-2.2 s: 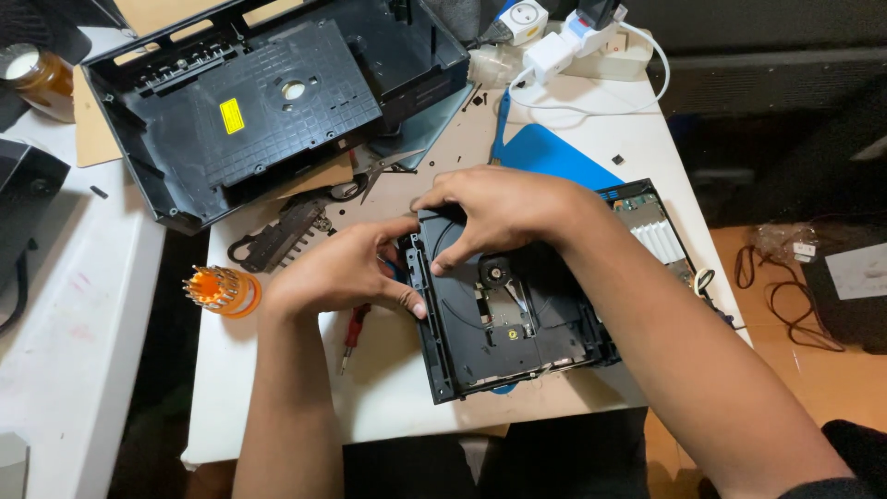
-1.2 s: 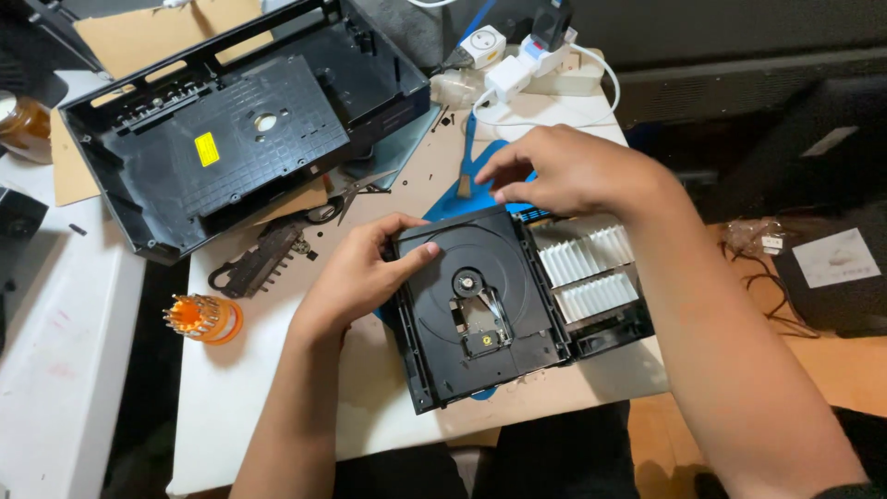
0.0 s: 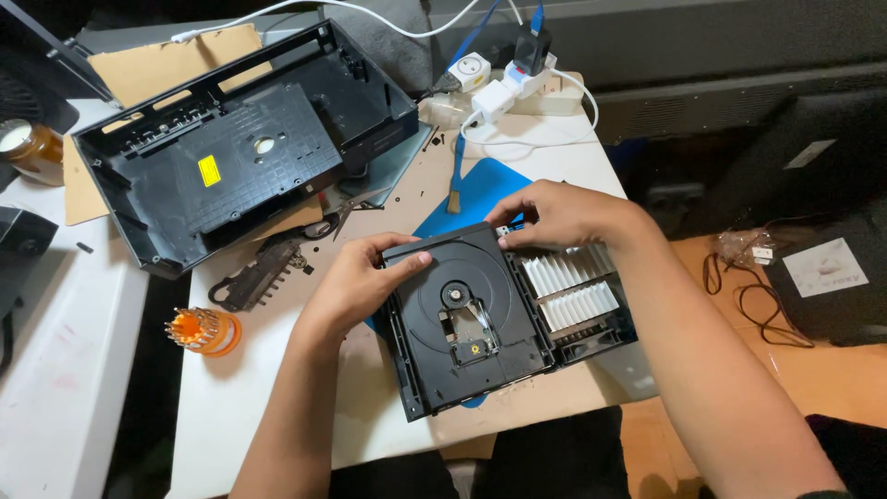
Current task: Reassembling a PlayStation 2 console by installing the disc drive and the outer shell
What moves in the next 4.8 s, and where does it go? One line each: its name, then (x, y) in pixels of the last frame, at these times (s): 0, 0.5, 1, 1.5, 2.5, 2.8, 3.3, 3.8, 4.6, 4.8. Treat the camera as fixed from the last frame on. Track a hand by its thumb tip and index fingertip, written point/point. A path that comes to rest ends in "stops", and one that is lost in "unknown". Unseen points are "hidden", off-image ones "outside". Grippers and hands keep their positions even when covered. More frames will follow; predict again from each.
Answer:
black plastic disc tray: (459, 313) (459, 314) (456, 315) (459, 313) (446, 268) (445, 273) (445, 277) (445, 281) (444, 270) (442, 270)
open PlayStation 2 console chassis: (509, 309) (508, 310) (506, 310) (520, 307) (503, 275) (503, 279) stops
left hand: (426, 261)/(424, 242) (417, 242)/(425, 238) (414, 239)/(417, 228) (418, 337)/(368, 290) (428, 334)/(415, 292) (434, 345)/(421, 304) (432, 347)/(416, 295) (414, 349)/(388, 300) (412, 349)/(378, 304) (410, 348)/(376, 303)
right hand: (503, 238)/(487, 231) (508, 215)/(491, 228) (494, 233)/(490, 230) (588, 177)/(575, 166) (583, 260)/(575, 242) (516, 374)/(510, 315) (501, 346)/(497, 315) (510, 336)/(508, 333) (438, 345)/(401, 310) (434, 343)/(398, 313)

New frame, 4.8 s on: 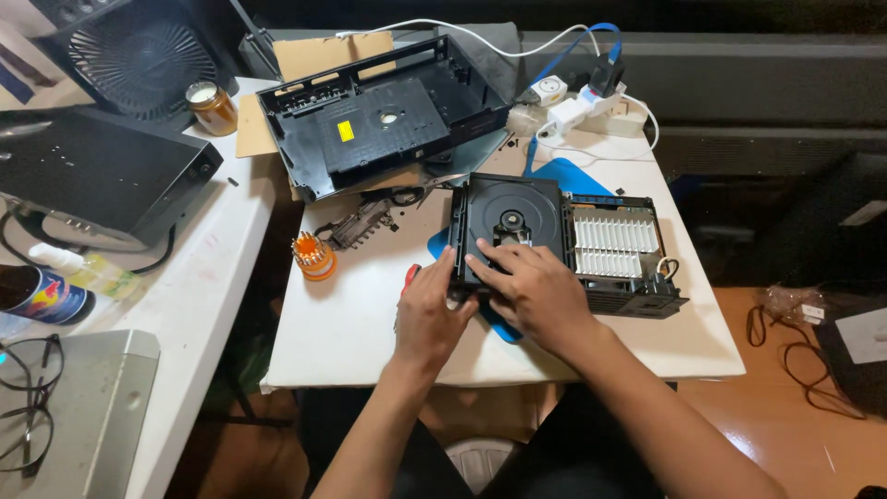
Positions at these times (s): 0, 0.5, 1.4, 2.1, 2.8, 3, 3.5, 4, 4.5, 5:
black plastic disc tray: (511, 233) (513, 233) (516, 223) (516, 224) (515, 220) (513, 222) (518, 220) (516, 226) (515, 216) (516, 210)
left hand: (473, 296)/(455, 249) (472, 300)/(475, 246) (472, 297)/(478, 245) (478, 289)/(475, 237) (476, 247)/(469, 212) (472, 209)/(460, 173) (470, 216)/(466, 181) stops
right hand: (495, 294)/(470, 262) (488, 315)/(479, 252) (486, 223)/(489, 198) (472, 229)/(471, 200) (493, 214)/(492, 160) (490, 213)/(490, 162) (490, 197)/(497, 170) (493, 203)/(487, 178) (499, 188)/(496, 164) (498, 158)/(490, 150)

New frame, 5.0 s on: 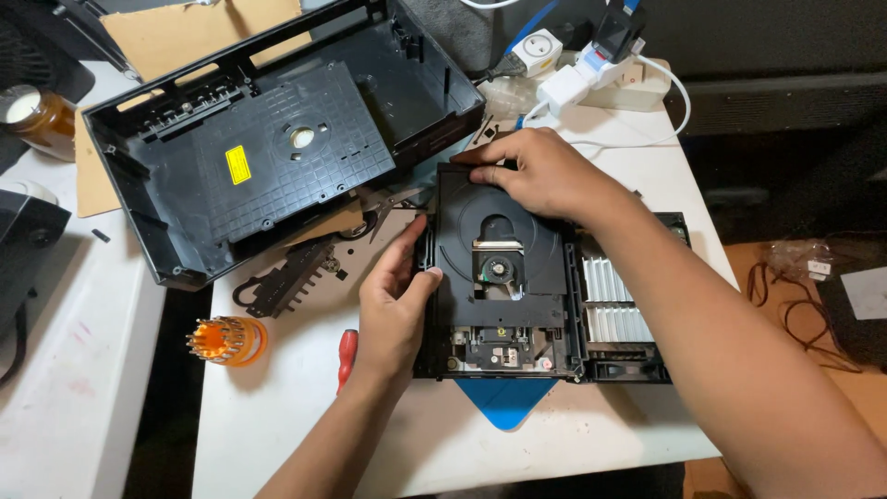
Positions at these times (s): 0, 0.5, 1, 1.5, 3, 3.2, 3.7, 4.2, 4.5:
black plastic disc tray: (499, 245) (502, 238) (501, 250) (503, 270) (498, 255) (497, 257) (500, 264) stops
left hand: (433, 269)/(420, 212) (423, 276)/(418, 215) (417, 261)/(430, 219) (437, 276)/(438, 224) (450, 305)/(423, 216) (448, 311)/(425, 217) (446, 278)/(423, 217) (449, 267)/(425, 220) (441, 256)/(425, 218)
right hand: (469, 176)/(458, 162) (476, 162)/(459, 143) (474, 173)/(456, 153) (476, 192)/(453, 171) (444, 234)/(435, 175) (446, 239)/(434, 177) (451, 238)/(446, 196) (448, 243)/(446, 200) (454, 238)/(447, 193)

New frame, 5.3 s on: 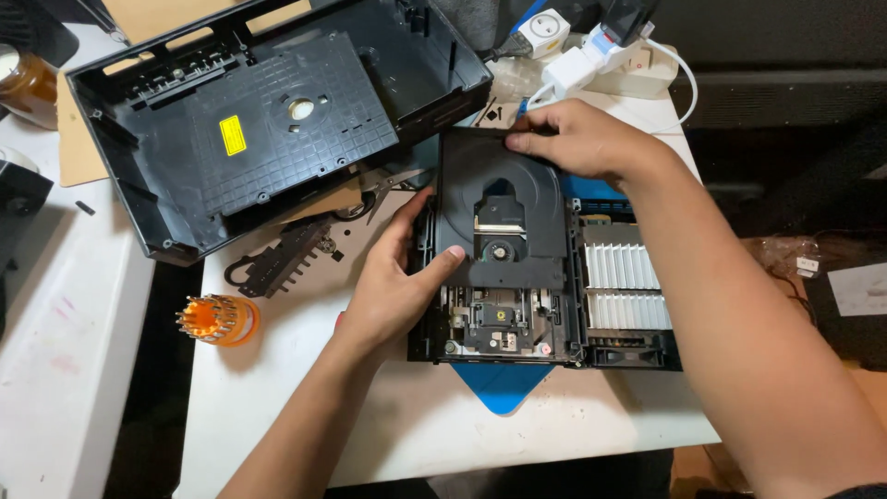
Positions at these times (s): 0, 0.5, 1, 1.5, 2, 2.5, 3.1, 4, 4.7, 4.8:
black plastic disc tray: (500, 209) (502, 170) (497, 169) (492, 165) (495, 164) (497, 166) (519, 136) (501, 156) (504, 166) (504, 165)
left hand: (456, 248)/(430, 186) (455, 253)/(427, 192) (440, 249)/(428, 189) (436, 247)/(430, 192) (439, 247)/(428, 195) (438, 251)/(428, 196) (450, 243)/(450, 199) (441, 246)/(425, 197) (436, 243)/(434, 196) (438, 239)/(437, 195)
right hand: (507, 144)/(504, 144) (515, 96)/(503, 85) (464, 176)/(499, 112) (469, 229)/(436, 185) (466, 236)/(444, 195) (478, 157)/(505, 143) (539, 98)/(574, 74) (522, 129)/(539, 119) (524, 137)/(536, 124) (524, 136)/(531, 120)

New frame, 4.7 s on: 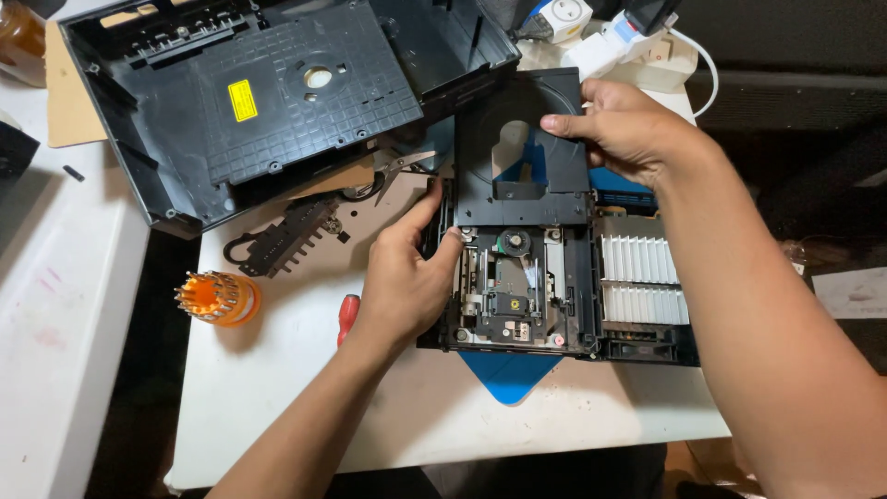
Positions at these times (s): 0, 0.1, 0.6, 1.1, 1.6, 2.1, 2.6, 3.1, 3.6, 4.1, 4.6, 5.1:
black plastic disc tray: (520, 152) (519, 152) (519, 156) (522, 160) (519, 168) (547, 153) (529, 163) (529, 125) (516, 140) stops
left hand: (452, 228)/(451, 179) (455, 224)/(453, 178) (462, 229)/(440, 182) (465, 231)/(439, 183) (448, 234)/(438, 185) (440, 228)/(451, 195) (438, 208)/(446, 176) (430, 212)/(445, 173) (434, 208)/(448, 170) (447, 212)/(448, 171) (455, 228)/(447, 171) (454, 227)/(450, 171)
right hand: (543, 123)/(554, 111) (543, 122)/(550, 107) (543, 128)/(566, 93) (539, 132)/(557, 121) (532, 132)/(572, 81) (564, 110)/(565, 94) (558, 133)/(569, 116) (562, 92)/(577, 82) (543, 105)/(547, 90) (542, 113)/(542, 104) (550, 109)/(545, 90) (551, 106)/(544, 89)

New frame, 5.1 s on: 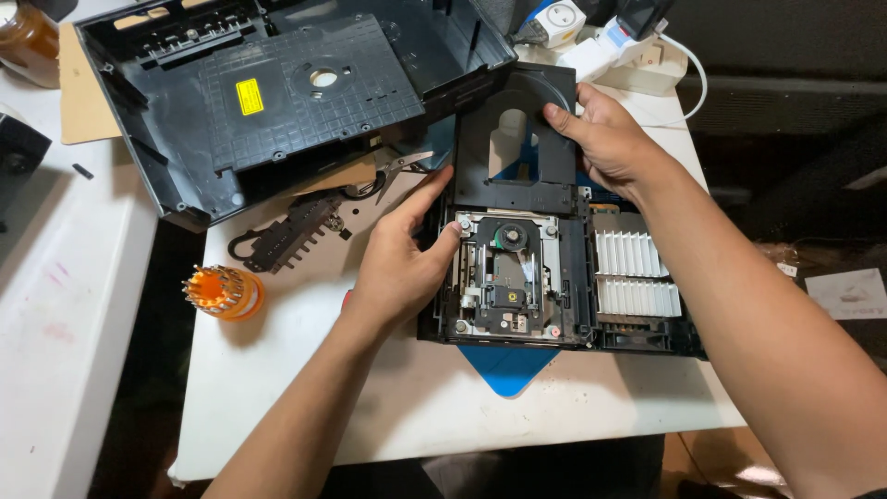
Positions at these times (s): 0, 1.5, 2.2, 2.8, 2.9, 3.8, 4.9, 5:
black plastic disc tray: (516, 141) (512, 145) (510, 162) (511, 174) (511, 179) (509, 254) stops
left hand: (454, 222)/(450, 169) (461, 161)/(452, 142) (457, 177)/(441, 127) (461, 199)/(453, 129) (463, 204)/(453, 133) (466, 166)/(465, 158) (470, 174)/(473, 152) (475, 184)/(474, 155)
right hand: (546, 108)/(540, 92) (541, 113)/(534, 95) (529, 139)/(534, 123) (553, 147)/(575, 83) (540, 159)/(542, 108) (542, 224)/(551, 176) (578, 201)/(563, 171) (577, 197)/(562, 170)

